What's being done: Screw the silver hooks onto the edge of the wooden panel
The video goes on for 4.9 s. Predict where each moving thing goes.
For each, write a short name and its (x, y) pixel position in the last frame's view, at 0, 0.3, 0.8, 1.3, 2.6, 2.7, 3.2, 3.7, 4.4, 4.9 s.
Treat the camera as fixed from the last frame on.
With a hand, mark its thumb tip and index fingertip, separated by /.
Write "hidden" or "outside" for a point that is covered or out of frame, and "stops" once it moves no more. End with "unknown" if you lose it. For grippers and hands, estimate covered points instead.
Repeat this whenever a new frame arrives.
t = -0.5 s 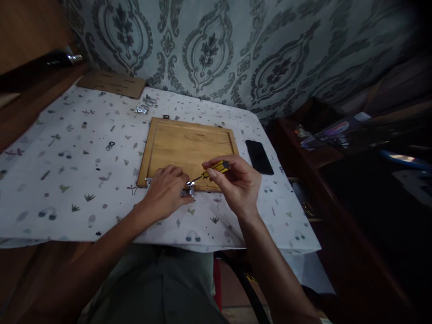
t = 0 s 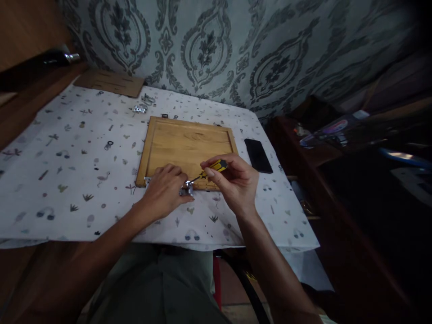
yellow and black screwdriver: (210, 170) (210, 168) (212, 170) (205, 167) (214, 167) (222, 164) (200, 170) (205, 174) stops
left hand: (192, 198)/(186, 186) (192, 198)/(186, 184) (192, 198)/(185, 185) (191, 198)/(185, 186) (191, 198)/(185, 184) (191, 198)/(184, 184) (191, 197)/(185, 187) (192, 195)/(186, 186) (196, 190)/(184, 187) (194, 196)/(191, 183)
right hand: (203, 167)/(207, 165) (203, 162)/(207, 155) (202, 159)/(211, 166) (198, 166)/(205, 163) (198, 169)/(205, 168) (207, 166)/(210, 165) (197, 173)/(196, 167) (195, 193)/(194, 182) (191, 193)/(187, 179) (192, 193)/(187, 176)

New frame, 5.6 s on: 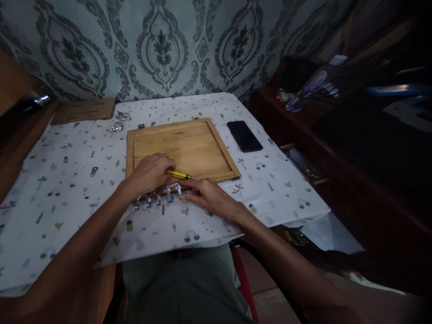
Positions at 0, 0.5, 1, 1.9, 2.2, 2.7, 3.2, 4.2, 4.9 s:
silver hook rail: (159, 195) (159, 196) (171, 193) (173, 192) (172, 193) (159, 195) (159, 195) (167, 193) (155, 195)
left hand: (174, 175)/(175, 174) (172, 176)/(170, 177) (177, 204)/(173, 188) (183, 199)/(175, 190) (180, 201)/(173, 188) (163, 173)/(166, 175) (164, 173)/(166, 174) (173, 204)/(167, 190) (153, 169)/(157, 168)

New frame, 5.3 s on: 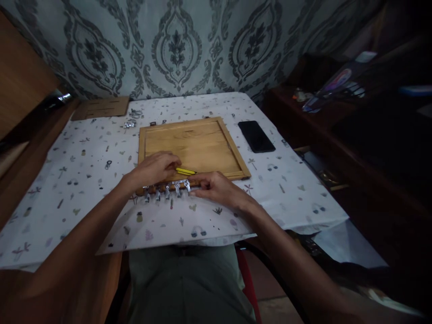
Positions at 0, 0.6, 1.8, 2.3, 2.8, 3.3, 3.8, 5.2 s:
yellow and black screwdriver: (189, 172) (187, 168) (178, 167) (181, 166) (189, 164) (189, 163) (187, 165) (185, 162)
left hand: (173, 169)/(179, 167) (177, 168)/(176, 166) (169, 159)/(172, 154) (174, 162)/(179, 155) (193, 160)/(194, 154) (194, 159)/(197, 152) (191, 162)/(191, 154) (181, 158)/(184, 145)

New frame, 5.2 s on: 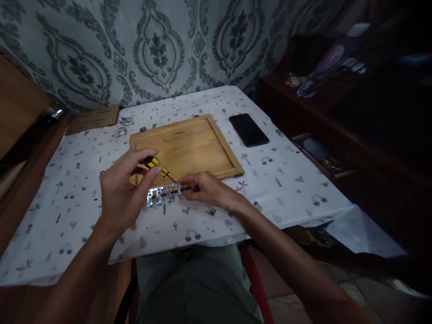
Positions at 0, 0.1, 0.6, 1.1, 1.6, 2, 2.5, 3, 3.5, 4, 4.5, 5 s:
yellow and black screwdriver: (162, 168) (161, 169) (163, 170) (163, 169) (168, 168) (168, 167) (169, 165) stops
left hand: (159, 164)/(159, 151) (159, 165)/(160, 153) (161, 166)/(162, 155) (163, 167)/(165, 155) (167, 166)/(169, 154) (167, 164)/(173, 152) (168, 161)/(171, 146) (168, 161)/(171, 147) (169, 159)/(170, 149) (169, 161)/(172, 148) (174, 160)/(175, 147) (173, 162)/(173, 146)

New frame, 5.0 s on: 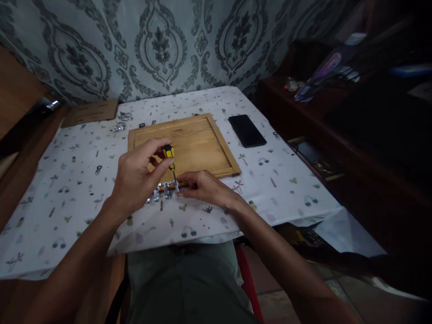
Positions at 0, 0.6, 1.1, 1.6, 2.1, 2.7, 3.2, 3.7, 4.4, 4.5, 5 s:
yellow and black screwdriver: (171, 162) (171, 162) (170, 163) (166, 163) (168, 166) (170, 166) (169, 166) (168, 164) (163, 164) stops
silver hook rail: (158, 191) (158, 190) (158, 191) (158, 190) (158, 191) (160, 192) (160, 191) (169, 190) (177, 191) stops
left hand: (173, 158)/(174, 143) (174, 157)/(176, 142) (172, 158)/(174, 144) (168, 159)/(169, 145) (171, 161)/(172, 148) (173, 164)/(176, 150) (172, 162)/(173, 149) stops

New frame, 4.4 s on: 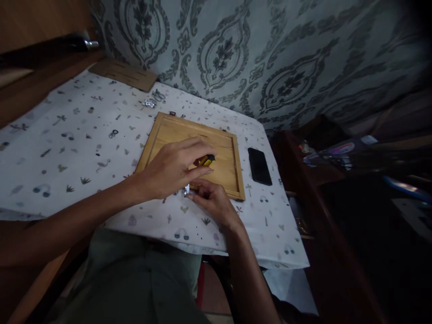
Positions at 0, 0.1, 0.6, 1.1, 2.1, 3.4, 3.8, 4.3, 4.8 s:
left hand: (210, 165)/(216, 158) (210, 164)/(217, 158) (209, 163)/(218, 157) (211, 156)/(219, 148) (215, 166)/(221, 154) (211, 160)/(215, 150) (210, 161)/(214, 154) (212, 167)/(220, 159) (212, 167)/(224, 153)

